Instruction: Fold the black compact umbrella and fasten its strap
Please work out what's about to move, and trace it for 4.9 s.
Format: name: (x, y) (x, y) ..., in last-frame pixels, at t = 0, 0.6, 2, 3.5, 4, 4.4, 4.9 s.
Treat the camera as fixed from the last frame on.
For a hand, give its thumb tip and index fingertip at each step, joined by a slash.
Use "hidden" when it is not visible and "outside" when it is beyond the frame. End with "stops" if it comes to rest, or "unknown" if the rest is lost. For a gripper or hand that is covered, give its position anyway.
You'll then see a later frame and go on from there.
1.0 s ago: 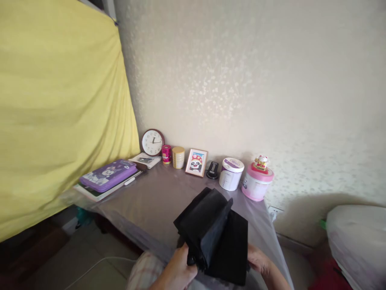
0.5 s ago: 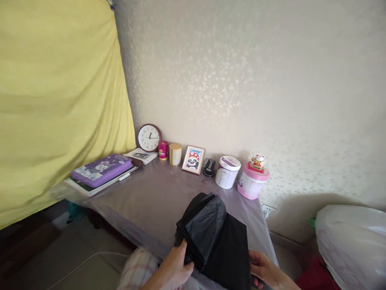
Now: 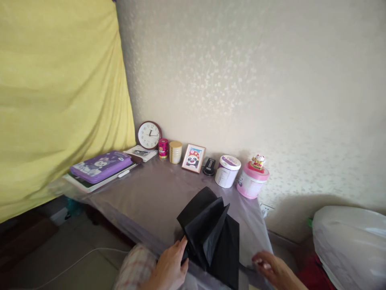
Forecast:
black compact umbrella: (210, 236) (216, 240) (213, 243) (214, 246) (211, 245) (212, 244) (213, 242)
left hand: (184, 259)/(189, 236) (183, 264)/(191, 239) (187, 271)/(196, 235) (188, 269)/(190, 236) (189, 270)/(189, 241) (208, 261)/(208, 236) (210, 251)/(204, 229)
right hand: (258, 263)/(254, 263) (225, 201)/(221, 190) (215, 204)/(213, 204) (235, 227)/(227, 225) (204, 208)/(200, 209) (204, 209)/(199, 209) (201, 221)/(196, 222)

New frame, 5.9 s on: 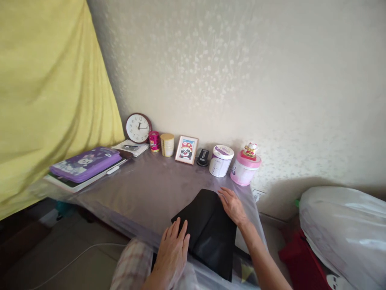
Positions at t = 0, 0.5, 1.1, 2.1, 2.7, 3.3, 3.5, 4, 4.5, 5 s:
black compact umbrella: (206, 231) (207, 230) (204, 232) (204, 227) (206, 228) (205, 230) (205, 229) (205, 227) (204, 226) (200, 224)
left hand: (187, 234)/(187, 221) (185, 233)/(187, 221) (182, 233)/(186, 222) (193, 238)/(199, 220) (196, 242)/(199, 222) (193, 240)/(197, 221) (192, 239)/(196, 220) (191, 235)/(193, 218) (190, 234)/(192, 217) (183, 232)/(189, 222)
right hand: (221, 195)/(217, 192) (240, 244)/(229, 236) (205, 201)/(200, 199) (192, 204)/(188, 202) (206, 193)/(202, 190) (215, 192)/(211, 190) (233, 209)/(226, 206) (237, 242)/(226, 235) (229, 231)/(221, 228) (193, 198)/(188, 196)

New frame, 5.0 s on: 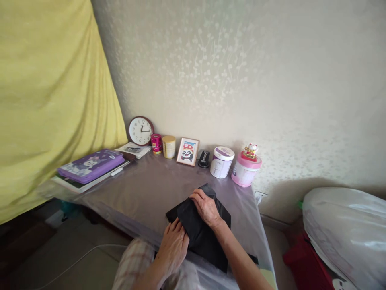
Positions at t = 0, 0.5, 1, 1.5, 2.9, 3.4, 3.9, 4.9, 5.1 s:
left hand: (184, 232)/(190, 222) (190, 235)/(196, 222) (189, 235)/(194, 218) (189, 236)/(194, 218) (187, 232)/(192, 216) (181, 229)/(186, 217) (190, 238)/(196, 220) (189, 235)/(193, 218) (187, 233)/(191, 217)
right hand: (194, 198)/(189, 197) (189, 198)/(186, 199) (192, 210)/(188, 207) (198, 197)/(195, 196) (210, 205)/(204, 203) (188, 197)/(185, 195) (187, 198)/(184, 197) (192, 203)/(188, 202) (206, 192)/(202, 190)

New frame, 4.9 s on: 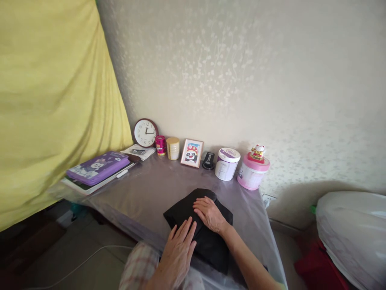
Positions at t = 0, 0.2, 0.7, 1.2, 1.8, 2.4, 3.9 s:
left hand: (193, 241)/(197, 223) (191, 239)/(196, 222) (190, 236)/(193, 220) (189, 236)/(192, 220) (184, 238)/(193, 224) (187, 234)/(186, 224) (179, 252)/(189, 223)
right hand: (197, 207)/(193, 206) (211, 196)/(207, 193) (236, 241)/(225, 232) (226, 226)/(217, 223) (199, 201)/(192, 197) (188, 200)/(185, 201) (198, 195)/(194, 196)

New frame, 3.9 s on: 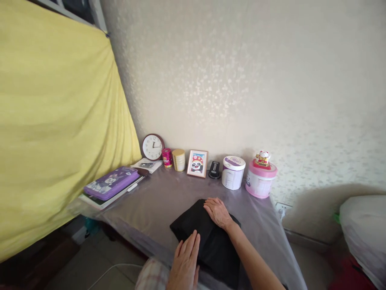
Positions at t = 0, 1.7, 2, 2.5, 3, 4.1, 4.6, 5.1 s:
black compact umbrella: (207, 239) (219, 240) (217, 238) (219, 244) (217, 246) (218, 247) (218, 248) (218, 251)
left hand: (189, 268)/(198, 236) (189, 266)/(190, 228) (189, 267)/(196, 232) (190, 265)/(193, 234) (194, 259)/(192, 233) (194, 274)/(201, 240) (195, 275)/(201, 245) (195, 274)/(199, 245)
right hand: (205, 206)/(201, 206) (226, 275)/(225, 258) (232, 259)/(218, 254) (245, 244)/(236, 230) (223, 217)/(216, 214) (201, 215)/(200, 218) (201, 219)/(199, 218) (214, 211)/(211, 210)

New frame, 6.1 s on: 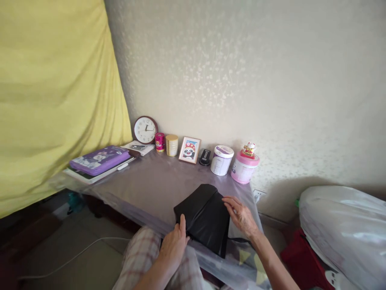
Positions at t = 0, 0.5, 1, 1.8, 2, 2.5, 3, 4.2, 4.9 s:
left hand: (184, 236)/(184, 217) (184, 236)/(183, 217) (184, 236)/(184, 217) (185, 237)/(184, 214) (185, 239)/(186, 210) (184, 237)/(187, 213) (183, 238)/(184, 215) stops
right hand: (227, 204)/(220, 201) (228, 231)/(219, 226) (221, 219)/(214, 217) (188, 193)/(187, 194) (188, 194)/(187, 195) (188, 202)/(185, 202) (203, 185)/(201, 185) (219, 199)/(214, 197) (227, 229)/(219, 224)

